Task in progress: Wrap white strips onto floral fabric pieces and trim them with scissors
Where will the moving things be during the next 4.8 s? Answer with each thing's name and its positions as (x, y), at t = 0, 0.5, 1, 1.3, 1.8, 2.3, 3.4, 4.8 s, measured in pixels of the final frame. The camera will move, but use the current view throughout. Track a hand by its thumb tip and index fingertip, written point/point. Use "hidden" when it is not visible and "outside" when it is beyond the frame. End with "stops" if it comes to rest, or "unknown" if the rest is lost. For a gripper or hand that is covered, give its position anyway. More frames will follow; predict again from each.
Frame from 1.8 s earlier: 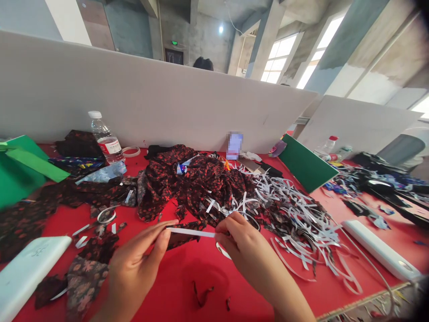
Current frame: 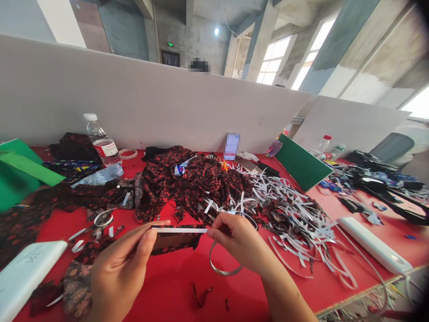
dark floral fabric piece: (177, 241) (177, 245) (181, 245) (181, 250) (179, 258) (167, 258) (160, 247) (187, 265)
thin white tape roll: (226, 257) (222, 256) hidden hidden hidden (215, 242) (209, 222) (198, 216)
left hand: (154, 233)/(162, 227) (152, 232)/(159, 234) (159, 224)/(162, 224) (172, 233)/(175, 225) (182, 250)/(187, 253) (177, 243)/(178, 249) (165, 226)/(166, 233) (179, 232)/(184, 233)
right hand: (210, 230)/(214, 238) (211, 234)/(208, 236) (218, 240)/(209, 244) (212, 247)/(204, 252) (197, 258)/(193, 261) (203, 246)/(206, 249) (204, 246)/(197, 244) (197, 223)/(196, 224)

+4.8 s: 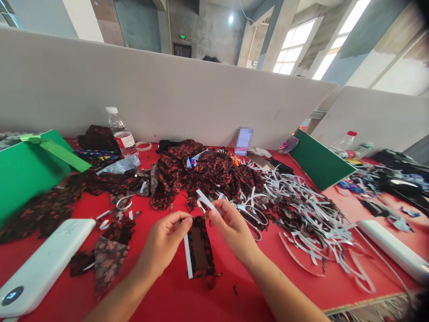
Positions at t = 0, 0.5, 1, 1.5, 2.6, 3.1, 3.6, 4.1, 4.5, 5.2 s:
dark floral fabric piece: (200, 249) (200, 249) (194, 218) (198, 217) (201, 215) (201, 213) (200, 208) (200, 209) (197, 214) (195, 217)
thin white tape roll: (210, 205) (207, 221) (231, 239) (210, 242) (211, 246) (225, 228) (232, 214) (231, 215) (227, 224) (221, 235)
left hand: (192, 219)/(196, 220) (192, 221)/(201, 219) (178, 206)/(179, 207) (196, 218)/(194, 224) (200, 220)/(201, 224) (185, 208)/(182, 212) (180, 206)/(175, 209) (179, 207)/(174, 210) (179, 205)/(175, 208) (177, 205)/(170, 196)
right hand: (209, 211)/(209, 213) (207, 222)/(202, 218) (225, 229)/(225, 233) (204, 222)/(204, 226) (204, 219)/(207, 225) (220, 221)/(215, 218) (227, 210)/(229, 216) (226, 207)/(228, 214) (222, 215)/(222, 223) (212, 214)/(217, 225)

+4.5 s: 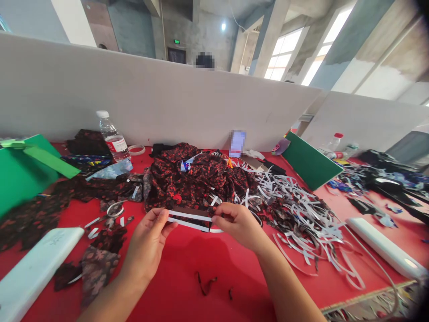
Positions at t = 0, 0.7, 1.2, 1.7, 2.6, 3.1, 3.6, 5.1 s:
dark floral fabric piece: (190, 218) (188, 221) (185, 229) (184, 238) (181, 252) (169, 215) (181, 206) (192, 234)
thin white tape roll: (221, 227) (214, 239) (209, 246) (199, 255) (211, 243) (215, 205) (205, 220) (204, 216)
left hand: (171, 210)/(167, 213) (170, 210)/(163, 201) (185, 222)/(174, 197) (187, 242)/(196, 228) (192, 250)/(189, 251) (157, 199)/(157, 196) (164, 208)/(164, 203) (187, 231)/(188, 228)
right hand: (215, 219)/(216, 227) (205, 218)/(210, 229) (201, 226)/(206, 237) (193, 242)/(195, 249) (200, 247)/(201, 248) (215, 211)/(208, 213) (201, 214)/(202, 220) (199, 222)/(200, 229)

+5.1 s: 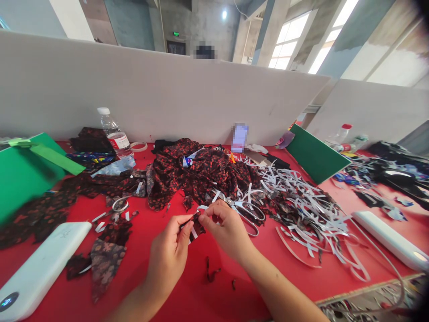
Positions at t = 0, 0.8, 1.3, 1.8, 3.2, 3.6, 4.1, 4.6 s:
dark floral fabric piece: (194, 227) (201, 242) (188, 244) (181, 222) (183, 230) (177, 222) (174, 215) (176, 215)
thin white tape roll: (206, 210) (204, 210) (201, 217) (222, 215) (201, 242) (205, 237) (208, 222) (209, 224)
left hand: (190, 225)/(191, 221) (195, 218)/(196, 220) (188, 217)/(192, 216) (172, 205)/(174, 203) (191, 228)/(194, 220) (167, 211)/(169, 207) (155, 206)/(158, 204) (161, 206)/(162, 205)
right hand: (202, 216)/(202, 223) (198, 220)/(199, 221) (205, 210)/(202, 210) (216, 206)/(218, 208) (196, 221)/(195, 229) (196, 239)/(190, 210) (203, 232)/(217, 246) (206, 230)/(215, 245)

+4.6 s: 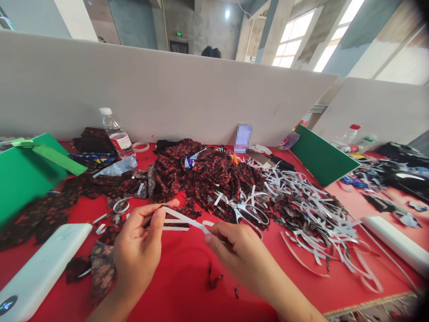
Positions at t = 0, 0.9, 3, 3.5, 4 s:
dark floral fabric piece: (177, 220) (180, 235) hidden hidden hidden
thin white tape roll: (212, 230) (266, 194) hidden hidden hidden
white tape roll: (140, 147) (140, 147) (136, 142) (145, 142) (145, 131)
left hand: (162, 210)/(163, 209) (173, 213)/(172, 214) unknown
right hand: (208, 236)/(218, 252) (269, 211)/(266, 220) (138, 152)/(140, 149) (144, 153)/(145, 150) (150, 143)/(151, 143)

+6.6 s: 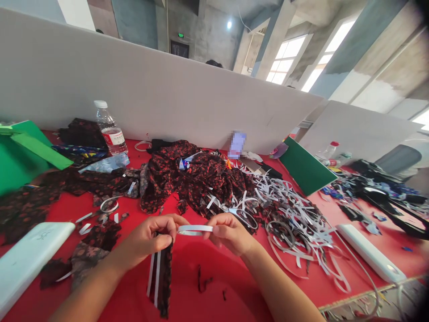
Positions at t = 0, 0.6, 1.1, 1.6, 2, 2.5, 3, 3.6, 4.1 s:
dark floral fabric piece: (161, 276) (184, 272) (169, 263) (173, 276) (175, 272) (177, 271) (179, 266) (186, 237) (184, 239)
white tape roll: (195, 230) (194, 219) (198, 231) (190, 235) (190, 235) (191, 235) (190, 235) (198, 283) (194, 254)
left hand: (171, 241)/(170, 244) (195, 244)/(192, 252) (178, 235)/(176, 244) (186, 237)/(181, 247) (183, 236)/(182, 245) (182, 230)/(181, 241) (179, 226)/(178, 234) (181, 224)/(180, 227) (184, 235)/(186, 234)
right hand: (213, 230)/(205, 239) (199, 220)/(198, 220) (198, 237)/(200, 245) (197, 232)/(198, 231) (198, 226)/(198, 226) (198, 229)/(195, 225) (203, 223)/(202, 225) (192, 264)/(185, 271) (192, 235)/(195, 229)

